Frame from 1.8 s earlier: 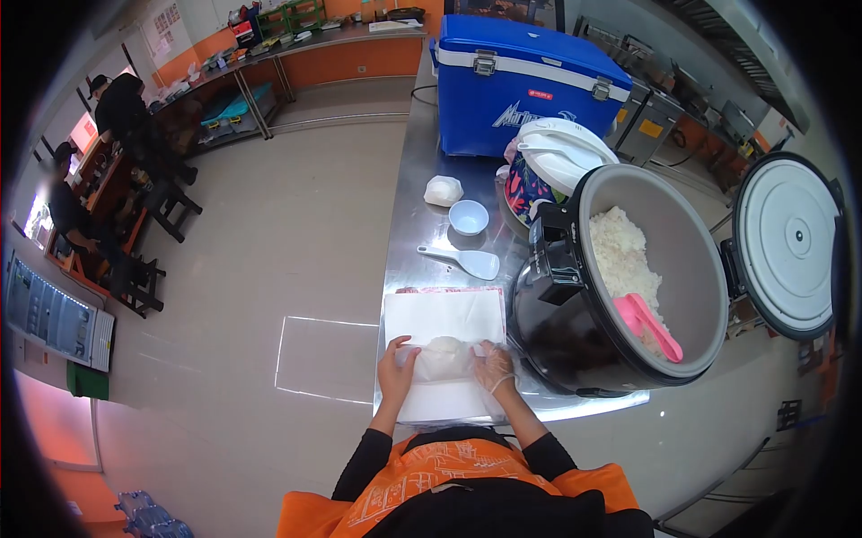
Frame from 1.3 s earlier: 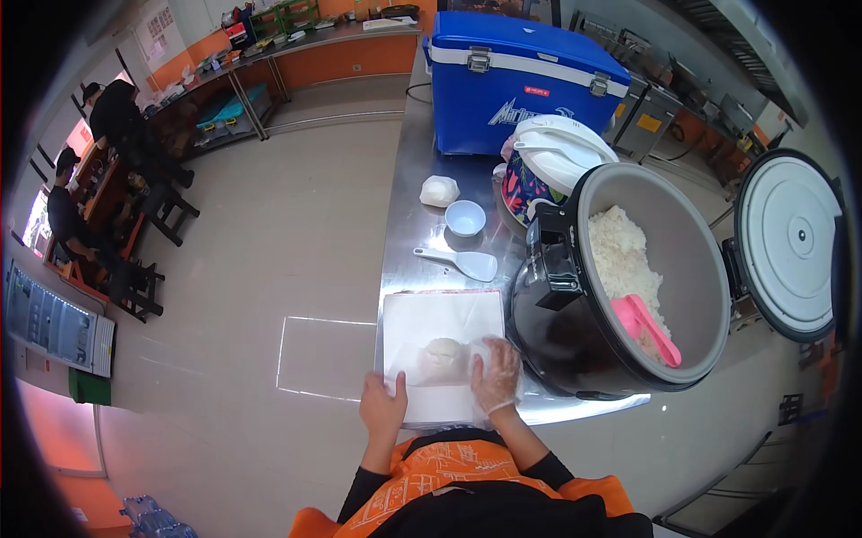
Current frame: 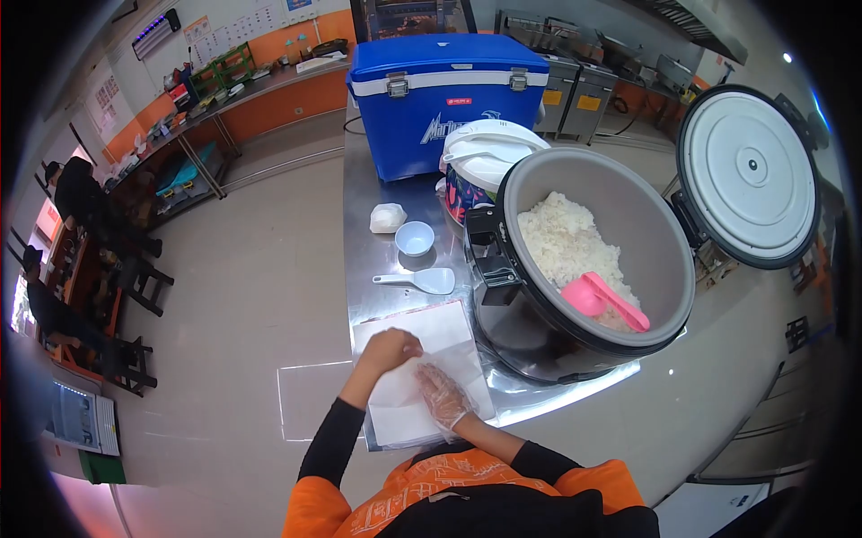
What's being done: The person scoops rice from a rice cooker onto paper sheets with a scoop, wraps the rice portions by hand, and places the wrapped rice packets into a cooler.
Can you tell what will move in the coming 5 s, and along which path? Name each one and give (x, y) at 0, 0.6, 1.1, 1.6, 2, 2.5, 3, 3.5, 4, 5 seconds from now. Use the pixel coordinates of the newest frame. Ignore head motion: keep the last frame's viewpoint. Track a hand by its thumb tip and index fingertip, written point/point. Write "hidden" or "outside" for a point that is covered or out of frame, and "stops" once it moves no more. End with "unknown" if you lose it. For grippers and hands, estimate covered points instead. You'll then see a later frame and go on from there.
white paper wrapper with rice portion: (423, 369) (423, 384) (420, 379) (420, 379) (420, 379) (418, 374) (421, 378) (418, 382) (419, 391) (381, 257)
left hand: (418, 354)/(416, 350) (420, 397)/(426, 381) (400, 385)/(393, 367) (388, 393)/(393, 384) (391, 404)/(390, 391) (397, 386)/(391, 370) (399, 381)/(418, 368) (390, 385)/(403, 372) (398, 386)/(401, 376) (373, 242)/(360, 244)
right hand: (421, 389)/(419, 373) (444, 396)/(448, 395) (447, 367)/(450, 351) (449, 382)/(443, 371) (458, 383)/(445, 376) (439, 368)/(437, 356) (459, 389)/(440, 359) (445, 374)/(439, 365) (419, 402)/(429, 366) (601, 294)/(608, 285)

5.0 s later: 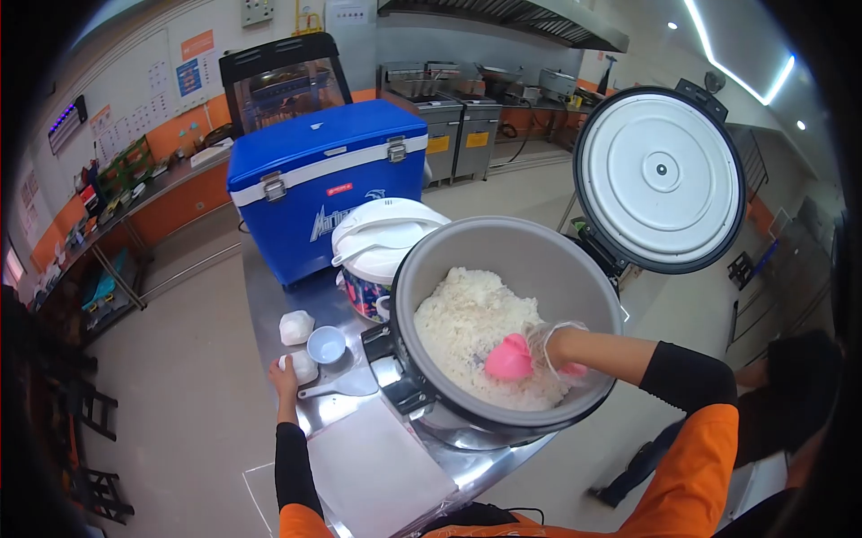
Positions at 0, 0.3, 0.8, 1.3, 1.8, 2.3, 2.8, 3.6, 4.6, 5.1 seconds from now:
pink rice scoop: (515, 358) (519, 276) (488, 293) (487, 301) (511, 272) (476, 325) (484, 375) (488, 378) (457, 467) (376, 474)
left hand: (288, 355)/(277, 357) (297, 351)/(281, 342) (432, 413)/(364, 371) (434, 414)/(362, 373) (435, 415)/(363, 371) (433, 413)/(364, 366) (428, 410)/(362, 367) (423, 408)/(362, 376) (377, 524)/(340, 512) (377, 527)/(339, 514)
right hand: (527, 357)/(532, 343) (530, 288)/(533, 282) (510, 283)/(504, 270) (507, 300)/(509, 296) (509, 294)/(512, 286) (476, 339)/(477, 331) (512, 381)/(522, 371) (525, 390)/(528, 382) (500, 490)/(469, 498) (400, 485)/(394, 461)

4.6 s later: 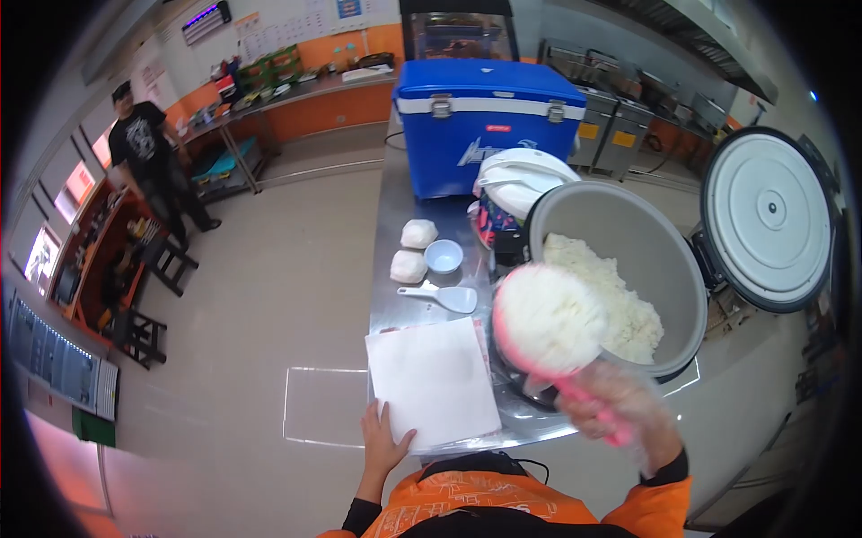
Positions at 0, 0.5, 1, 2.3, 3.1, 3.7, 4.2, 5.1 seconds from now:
pink rice scoop: (555, 336) (438, 382) (430, 390) (615, 329) stops
left hand: (412, 431)/(386, 404) (409, 435)/(382, 408) (422, 447)/(421, 432) (422, 442)/(422, 439) (396, 414)/(393, 411) (395, 393)/(392, 391) (406, 384)/(399, 383) (402, 408)/(393, 407)
right hand: (580, 374)/(543, 386) (453, 402)/(459, 377) (436, 407)/(444, 386) (623, 329)/(629, 308) (470, 401)/(471, 398) (472, 382)/(468, 383) (465, 379)/(464, 383) (461, 399)/(466, 392)

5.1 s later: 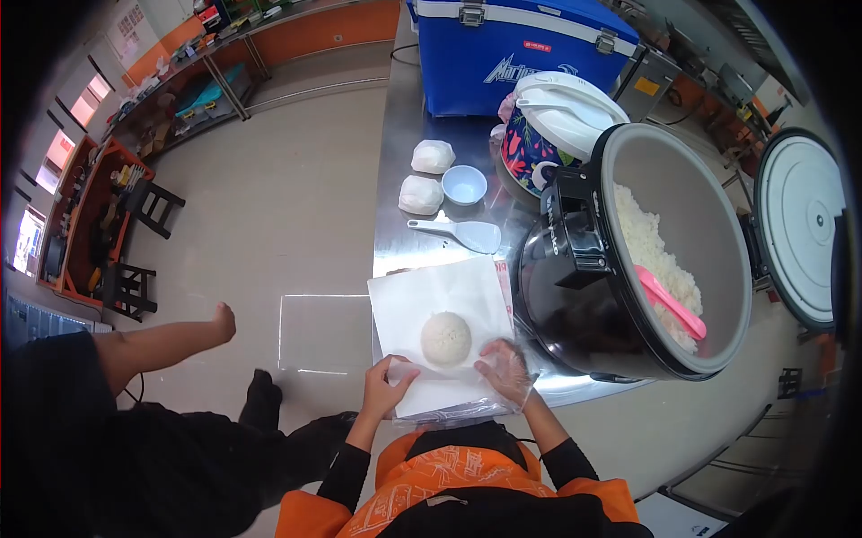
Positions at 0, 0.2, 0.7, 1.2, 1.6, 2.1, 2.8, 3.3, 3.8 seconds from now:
left hand: (415, 369)/(404, 367) (407, 363)/(403, 361) (403, 340)/(396, 344) (403, 358)/(381, 352) (403, 362)/(381, 348) (405, 347)/(366, 325) (397, 323)/(384, 278) (422, 287)/(436, 271) (453, 320)/(450, 314)
right hand: (481, 357)/(486, 349) (476, 380)/(477, 363) (478, 336)/(480, 333) (474, 310)/(486, 307) (442, 364)/(441, 351) (443, 364)/(441, 348) (444, 371)/(436, 346) (452, 369)/(444, 342) (461, 368)/(453, 338)

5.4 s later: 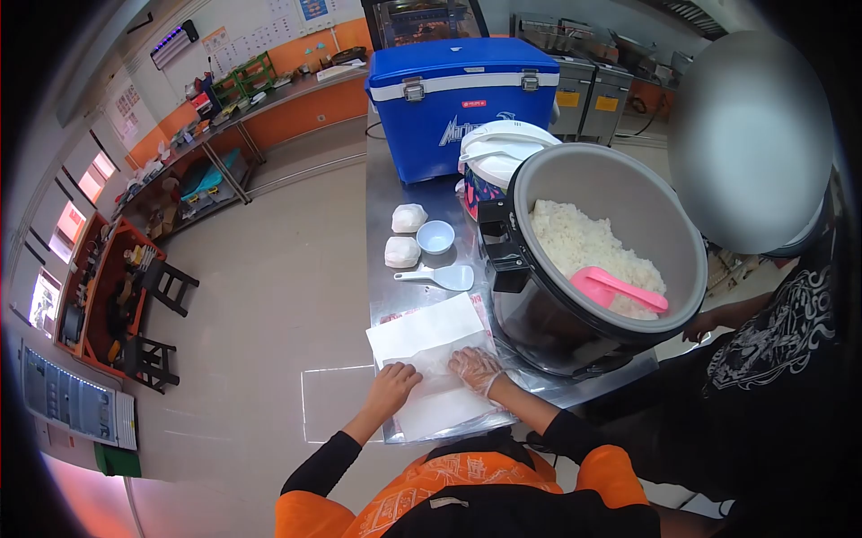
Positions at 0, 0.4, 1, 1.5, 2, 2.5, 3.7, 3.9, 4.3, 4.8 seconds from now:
white paper wrapper with rice portion: (435, 369) (437, 374) (438, 368) (438, 372) (434, 367) (435, 359) (432, 377) (432, 377) (433, 367) (438, 387)
left hand: (411, 384)/(416, 381) (413, 382)/(412, 382) (416, 377)/(410, 362) (412, 400)/(411, 384) (412, 378)/(406, 362) (409, 370)/(425, 353) (421, 378)/(431, 372) (416, 375)/(416, 366) (433, 374)/(427, 366) (426, 347)/(430, 345)
right hand: (445, 367)/(444, 359) (443, 384)/(438, 375) (457, 374)/(449, 361) (466, 379)/(461, 370) (449, 360)/(451, 356) (464, 352)/(452, 336) (422, 375)/(431, 352) stops

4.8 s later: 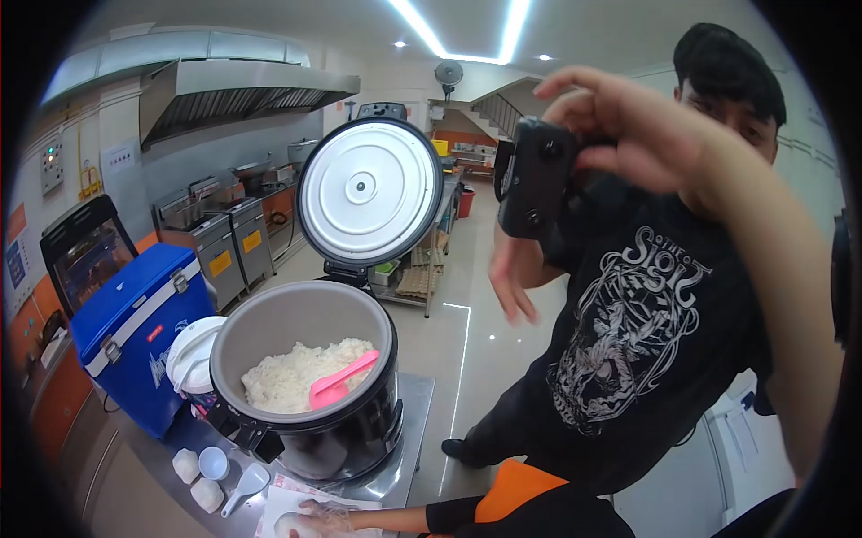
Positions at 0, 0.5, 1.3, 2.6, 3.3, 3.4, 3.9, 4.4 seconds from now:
pink rice scoop: (338, 383) (338, 383) (338, 383) (338, 383) (338, 383) (338, 383) (321, 385) (261, 382)
white paper wrapper with rice portion: (296, 526) (250, 524) (248, 514) stops
left hand: (291, 531)/(295, 529) (242, 516)/(232, 527) (295, 535)/(273, 535) (308, 529)/(287, 526) (333, 521)/(304, 511) (316, 518)/(293, 508) (263, 445)/(224, 432) (264, 437)/(228, 439)
right hand: (581, 164)/(539, 99) (349, 526)/(347, 527) (656, 90)/(635, 64) (670, 132)/(654, 114) (304, 367)/(303, 356) (311, 366)/(312, 352) (339, 367)/(336, 361) (276, 367)/(254, 356)

